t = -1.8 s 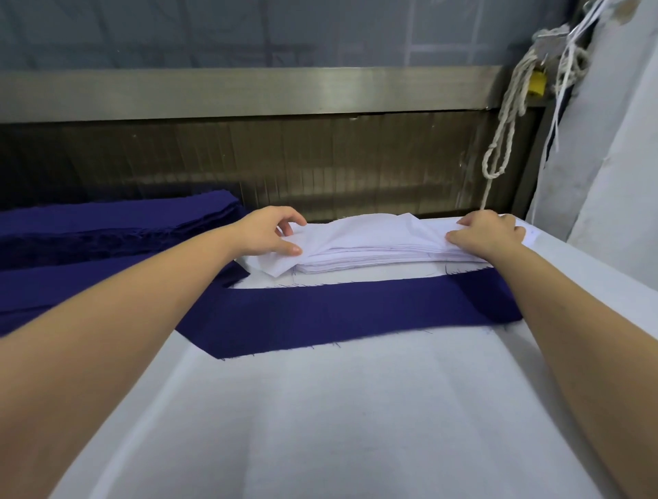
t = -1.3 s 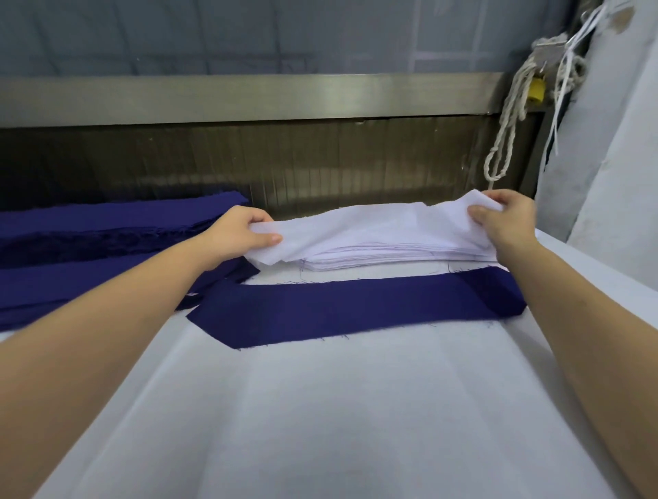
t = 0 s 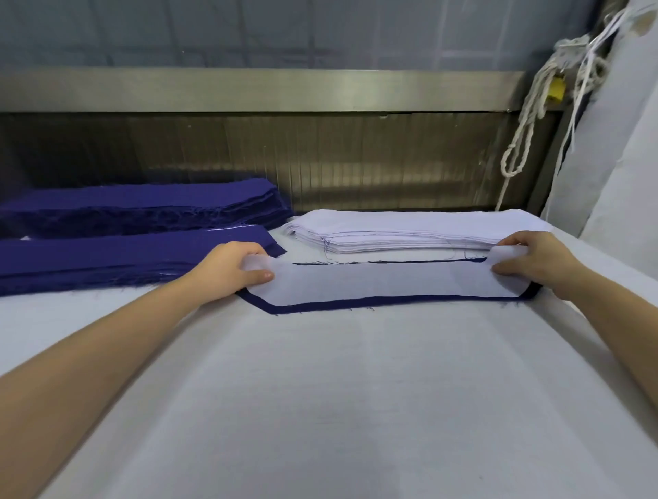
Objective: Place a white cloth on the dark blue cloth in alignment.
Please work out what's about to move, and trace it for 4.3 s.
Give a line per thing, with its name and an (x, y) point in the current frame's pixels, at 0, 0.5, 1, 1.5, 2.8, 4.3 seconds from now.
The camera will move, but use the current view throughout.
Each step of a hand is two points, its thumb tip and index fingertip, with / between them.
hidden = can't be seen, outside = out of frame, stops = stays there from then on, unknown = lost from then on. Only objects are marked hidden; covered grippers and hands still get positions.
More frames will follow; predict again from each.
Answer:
white cloth strip: (416, 223) (416, 223) (416, 223) (416, 223) (401, 220) (392, 221)
left hand: (272, 271)/(269, 264) (271, 269)/(270, 269) (272, 272)/(273, 269) (266, 274)/(272, 246) (321, 215)/(316, 214) (311, 210)/(305, 213)
right hand: (493, 268)/(496, 253) (495, 266)/(497, 250) (499, 263)/(499, 248) (506, 265)/(509, 239) (489, 220)/(491, 219) (477, 219)/(486, 223)

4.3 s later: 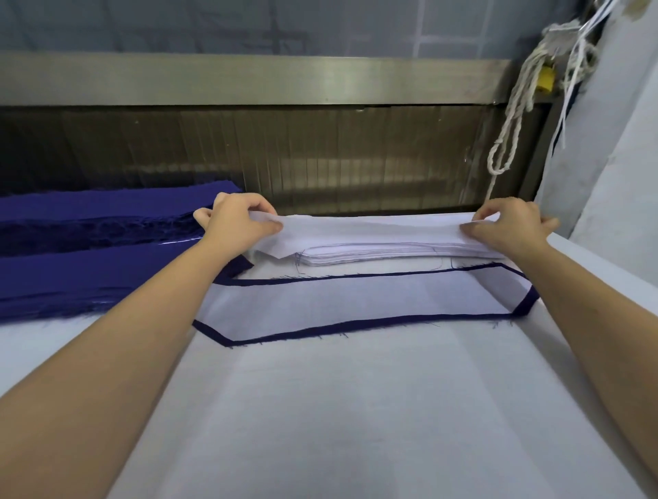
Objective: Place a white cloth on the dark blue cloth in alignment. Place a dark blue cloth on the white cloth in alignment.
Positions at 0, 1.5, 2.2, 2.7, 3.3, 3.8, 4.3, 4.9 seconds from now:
white cloth strip: (370, 230) (363, 296) (363, 300) (365, 301) (372, 291) stops
dark blue cloth strip: (108, 203) (108, 203) (108, 203) (108, 203) (108, 203) (108, 203) (108, 203) (78, 205)
left hand: (280, 218)/(273, 221) (221, 300)/(230, 280) (228, 298)/(236, 269) (227, 302)/(237, 276) (220, 265)/(228, 256) (147, 205)/(138, 186) (131, 207)/(120, 195) (120, 204)/(121, 191)
right hand: (464, 223)/(475, 227) (493, 286)/(501, 275) (502, 281)/(504, 249) (506, 286)/(503, 260) (417, 254)/(410, 241) (209, 201)/(214, 192) (192, 197)/(205, 206) (200, 194)/(196, 192)

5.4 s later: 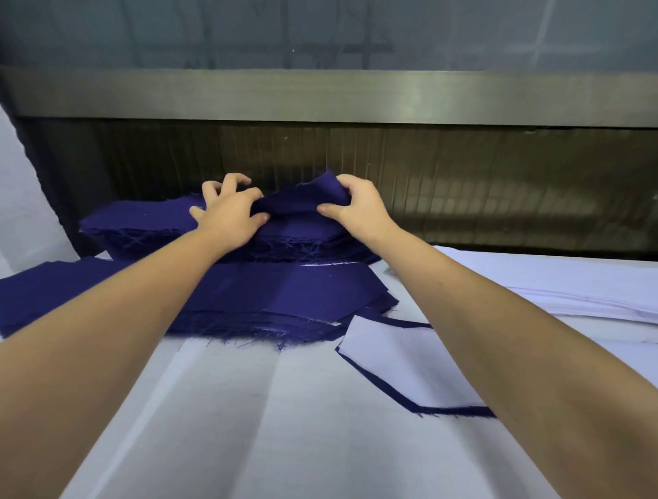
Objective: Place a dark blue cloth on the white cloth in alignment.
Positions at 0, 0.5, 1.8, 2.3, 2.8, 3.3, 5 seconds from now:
dark blue cloth strip: (226, 211) (290, 224) (579, 377) (571, 380) (574, 380) (559, 375) (260, 272)
left hand: (267, 214)/(262, 200) (270, 217)/(265, 202) (412, 328)/(410, 328) (382, 328)/(402, 313) (379, 326)/(401, 315) (381, 333)/(393, 315) (105, 240)/(98, 238)
right hand: (317, 209)/(320, 197) (429, 203)/(427, 200) outside outside outside outside (403, 262)/(415, 238)

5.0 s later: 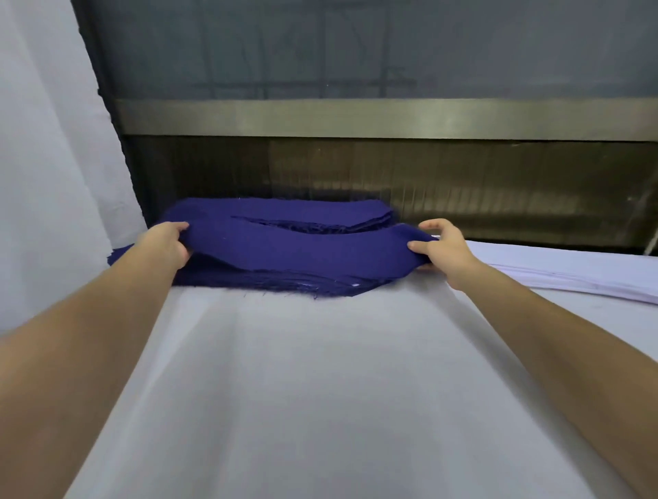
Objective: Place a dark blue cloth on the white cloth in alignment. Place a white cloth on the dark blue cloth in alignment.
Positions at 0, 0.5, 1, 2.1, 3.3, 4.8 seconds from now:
dark blue cloth strip: (298, 250) (272, 252) (265, 252) (258, 253) stops
dark blue cloth strip: (283, 210) (283, 210) (283, 210) (281, 209) (297, 212) (464, 323)
right hand: (408, 244)/(418, 226) (376, 255)/(388, 236) (379, 246)/(385, 229) (362, 215)/(360, 213) (375, 200)/(383, 189) (607, 324)/(602, 283)

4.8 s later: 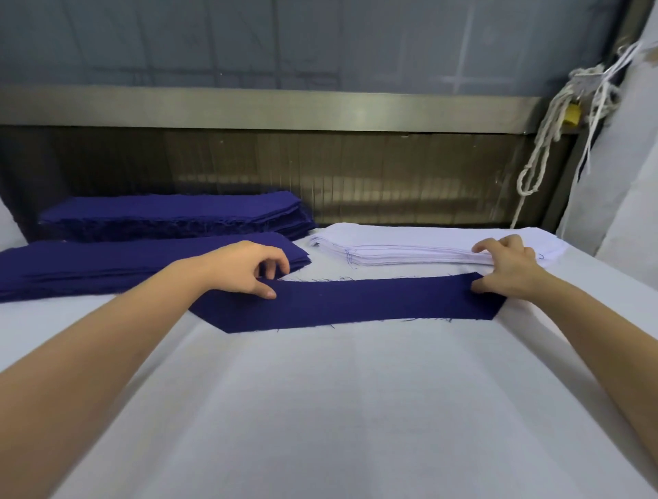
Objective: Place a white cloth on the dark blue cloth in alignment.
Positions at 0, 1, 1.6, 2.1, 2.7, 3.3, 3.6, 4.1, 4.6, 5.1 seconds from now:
dark blue cloth strip: (355, 300) (343, 313) stops
white cloth strip: (437, 238) (437, 238) (437, 238) (439, 239) (440, 238) (376, 236) (345, 258) (343, 293) stops
left hand: (278, 295)/(289, 274) (268, 269)/(297, 263) (316, 240)/(324, 234) (329, 224)/(335, 218) (308, 210)/(310, 209) (250, 231)/(251, 229) (230, 257)/(237, 229) (215, 278)/(223, 266) (216, 274)/(226, 273) (201, 264)/(226, 270)
right hand: (474, 287)/(471, 254) (434, 267)/(423, 262) (353, 232)/(356, 250) (346, 229)/(348, 232) (392, 219)/(378, 218) (435, 233)/(426, 233) (453, 256)/(435, 251) (473, 282)/(448, 272) (477, 271)/(452, 269) (453, 286)/(446, 276)

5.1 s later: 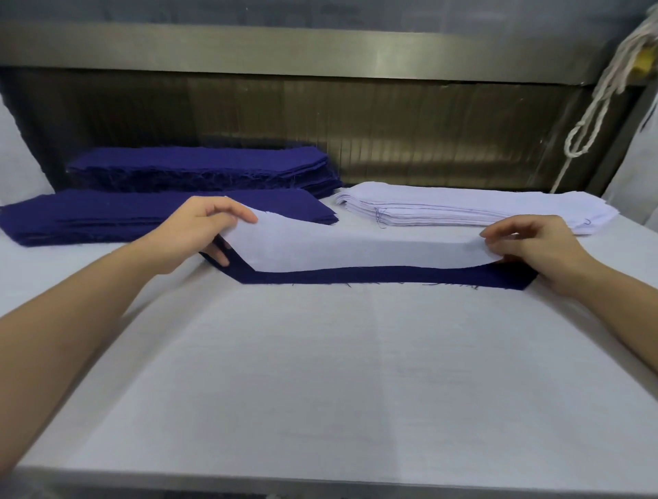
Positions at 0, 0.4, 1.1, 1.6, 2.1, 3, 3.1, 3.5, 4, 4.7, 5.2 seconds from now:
white cloth strip: (473, 201) (473, 201) (473, 201) (473, 201) (473, 201) (473, 201) (473, 201) (473, 201) (471, 200) (469, 195) (385, 197)
left hand: (230, 215)/(255, 221) (252, 227)/(261, 229) (249, 250)/(252, 244) (247, 253)/(253, 246) (247, 260)/(254, 249) (245, 254)/(252, 252) (250, 249)/(250, 252) (281, 209)/(264, 220) (334, 204)/(330, 205) (349, 186)/(355, 193) (302, 167)/(301, 199)
right hand: (489, 248)/(484, 237) (490, 249)/(484, 242) (484, 250)/(479, 248) (492, 260)/(477, 248) (496, 261)/(476, 250) (497, 243)/(490, 252) (484, 234)/(478, 235) (397, 197)/(393, 198) (384, 185)/(376, 189) (379, 182)/(372, 177) (456, 195)/(450, 191)

